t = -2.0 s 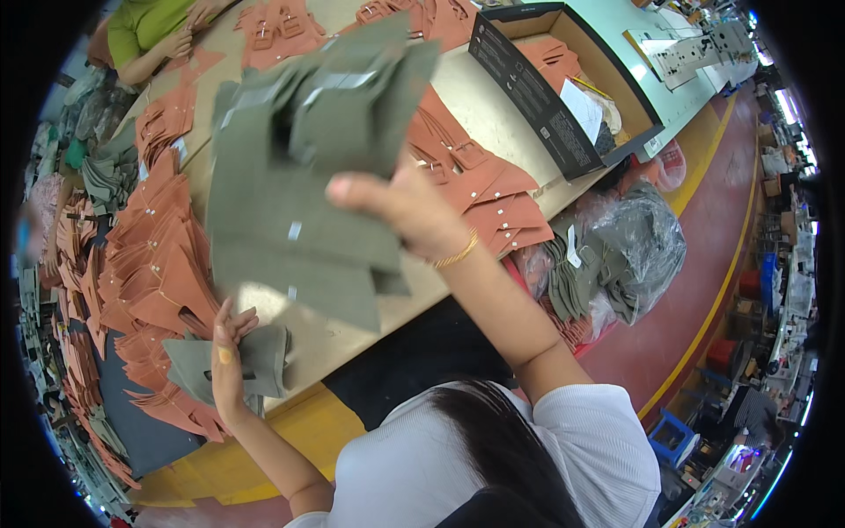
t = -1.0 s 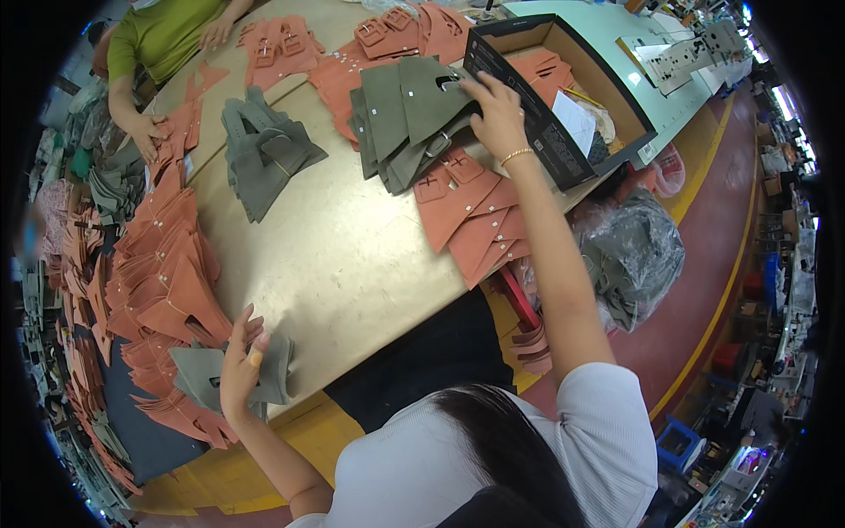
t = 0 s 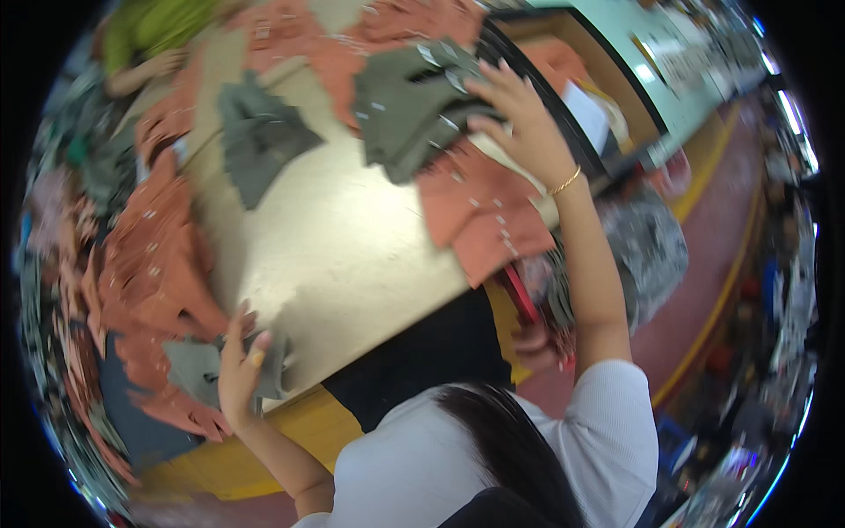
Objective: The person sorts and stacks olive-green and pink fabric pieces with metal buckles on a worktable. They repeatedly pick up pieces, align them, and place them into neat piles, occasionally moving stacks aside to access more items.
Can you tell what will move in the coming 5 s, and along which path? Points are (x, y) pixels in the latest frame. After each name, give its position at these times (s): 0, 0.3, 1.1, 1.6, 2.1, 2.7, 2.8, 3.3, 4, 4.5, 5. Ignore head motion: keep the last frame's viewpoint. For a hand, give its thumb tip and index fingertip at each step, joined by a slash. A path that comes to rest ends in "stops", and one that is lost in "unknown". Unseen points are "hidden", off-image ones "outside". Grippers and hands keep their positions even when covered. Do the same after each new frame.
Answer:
banded olive uppers with white tag: (571, 275) (571, 275) (577, 242) (635, 276) (392, 307) (357, 323) (340, 321) (216, 350) (136, 424) hidden hidden
left hand: (267, 337)/(245, 304) (272, 316)/(258, 281) (298, 320)/(280, 282) (331, 308)/(316, 262) (296, 354)/(273, 303) (287, 377)/(258, 322) (281, 374)/(255, 320) (261, 375)/(257, 318) (138, 443)/(134, 437) (148, 437)/(145, 417) (117, 374)/(114, 352)
right hand: (473, 116)/(467, 79) (604, 224)/(606, 220) (572, 245)/(592, 242) (667, 262)/(658, 246) (386, 296)/(372, 245) (347, 313)/(342, 261) (330, 298)/(326, 237) (291, 372)/(228, 364) (314, 320)/(294, 318) (304, 354)/(292, 345) (573, 275)/(574, 270)

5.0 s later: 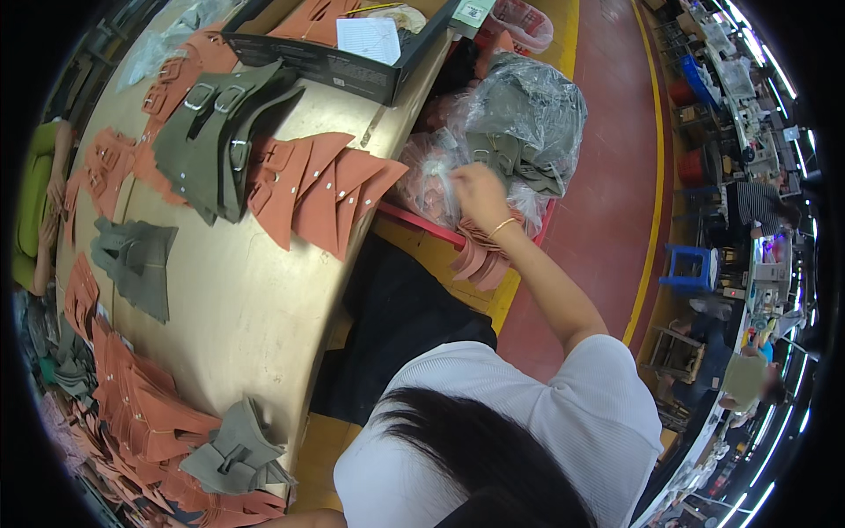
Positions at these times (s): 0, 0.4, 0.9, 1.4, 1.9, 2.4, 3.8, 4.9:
banded bundle of olive buckle straps: (499, 156) (501, 166) (512, 160) (212, 337) (186, 416) (181, 400) (190, 404) (194, 398)
left hand: (172, 512)/(161, 497) (151, 512)/(140, 497) (158, 526)/(143, 505) (205, 374)/(263, 309) (193, 463)/(173, 389) (199, 422)/(204, 352) (183, 417)/(181, 380) (179, 413)/(180, 371)
right hand: (456, 181)/(455, 176) (508, 145)/(530, 130) (527, 142)/(537, 136) (289, 327)/(241, 302) (236, 326)/(221, 332) (279, 414)/(190, 385) (272, 410)/(251, 426) (268, 414)/(249, 427)

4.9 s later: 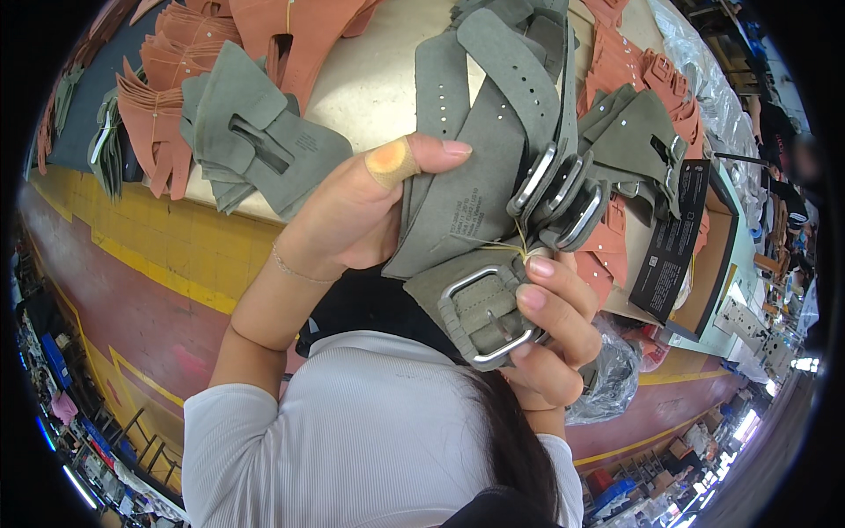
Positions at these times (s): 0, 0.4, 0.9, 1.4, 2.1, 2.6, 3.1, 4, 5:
banded bundle of olive buckle straps: (495, 198) (492, 193) (455, 179) hidden (96, 120) (91, 131) (86, 144) stops
left hand: (442, 135)/(505, 153) (461, 146)/(513, 161) (468, 285)/(501, 164) unknown
right hand: (481, 321)/(517, 346) (485, 329)/(515, 346) (486, 249)/(553, 240) (448, 239)/(447, 222) (426, 265)/(421, 243) (543, 285)/(548, 265) (613, 373)/(621, 363) (571, 377)/(592, 376) (575, 363)/(590, 363)

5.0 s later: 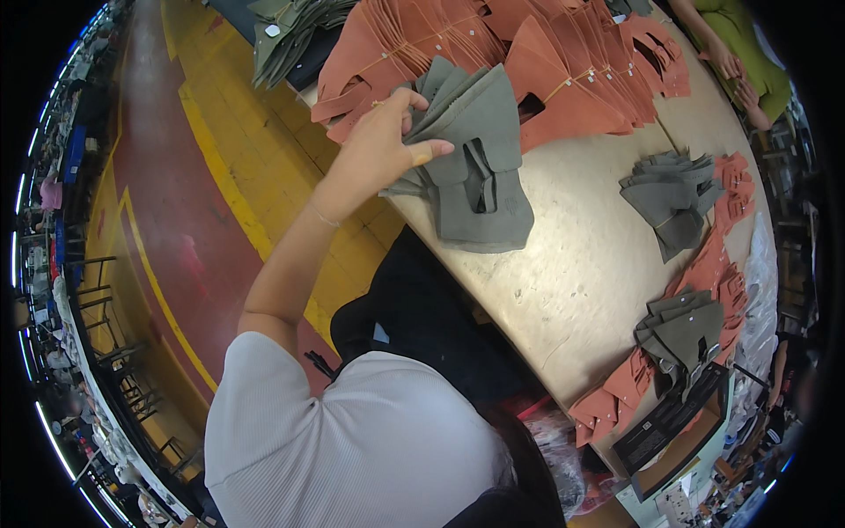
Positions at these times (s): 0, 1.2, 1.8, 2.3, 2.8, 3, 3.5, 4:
small stack of slotted olive pieces: (475, 165) (624, 323) (566, 261) (558, 262) stops
left hand: (445, 149)/(420, 111) (557, 349)/(549, 340) (548, 289)/(562, 243) (545, 334)/(573, 289) (553, 343)/(578, 307) (553, 342)/(576, 307) (547, 349)/(571, 314) (514, 186)/(501, 123)

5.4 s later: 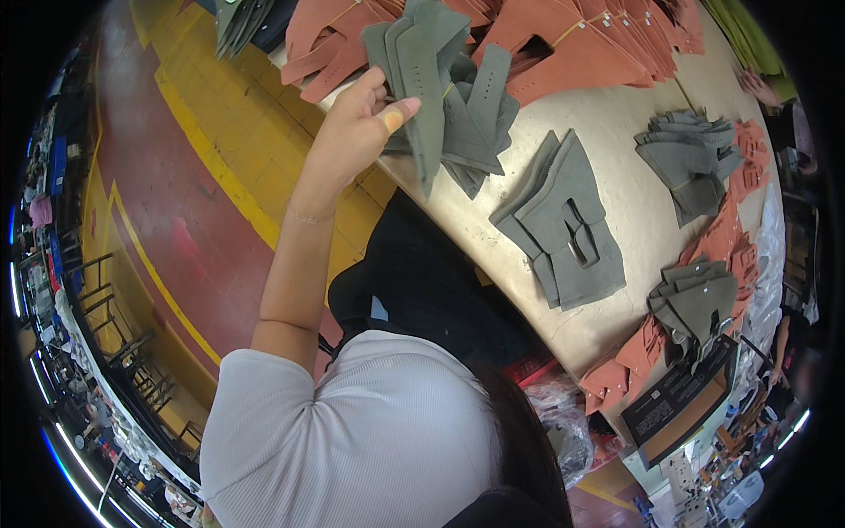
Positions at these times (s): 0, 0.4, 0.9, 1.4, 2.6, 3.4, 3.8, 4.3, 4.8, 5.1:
small stack of slotted olive pieces: (568, 227) (568, 227) (565, 227) (569, 174) (472, 48) stops
banded bundle of perforated olive straps: (442, 99) (487, 137) stops
left hand: (414, 95)/(421, 73) (527, 202)/(526, 137) (546, 205)/(545, 136) (524, 173)/(551, 115) (670, 179)/(698, 136) (664, 202)/(691, 177) (661, 194)/(684, 173) (652, 215)/(680, 200) (648, 216)/(683, 192) (647, 209)/(683, 191)
right hand: (537, 443)/(544, 448) (535, 442)/(544, 450) (530, 441)/(536, 451) (535, 440)/(541, 451) (534, 455)/(545, 475) (532, 453)/(532, 472) (531, 456)/(536, 478) (532, 459)/(530, 478) (533, 456)/(535, 484) (533, 456)/(539, 483)

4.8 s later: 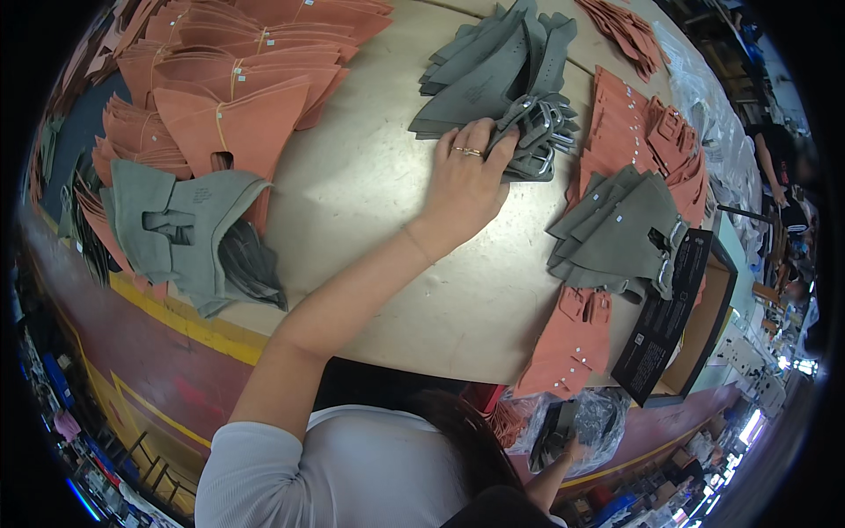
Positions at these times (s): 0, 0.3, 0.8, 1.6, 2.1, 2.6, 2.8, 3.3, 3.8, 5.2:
single olive buckled upper: (636, 227) (636, 227) (636, 227) (636, 227) (636, 227) (636, 227) (656, 211) (655, 217) (652, 215) (659, 222)
bundle of olive straps with metal buckles: (502, 95) (503, 90) (508, 87) (513, 89) (512, 84) (502, 82) (504, 84) (517, 94) (520, 96) (503, 92)
left hand: (498, 180)/(513, 128) (490, 174)/(514, 127) (481, 170)/(510, 119) (460, 159)/(472, 105) (472, 164)/(480, 113) (486, 164)/(490, 114) (482, 164)/(482, 111) (471, 157)/(473, 106) (469, 157)/(474, 106) (485, 165)/(490, 112)
right hand: (572, 427)/(591, 448) (572, 427)/(593, 447) (572, 427)/(594, 445) (565, 431)/(589, 445) (637, 366)/(653, 342) (640, 256)/(646, 243) (667, 228)/(660, 235) (672, 229)/(658, 221) (671, 228)/(660, 215) (691, 236)/(672, 224)

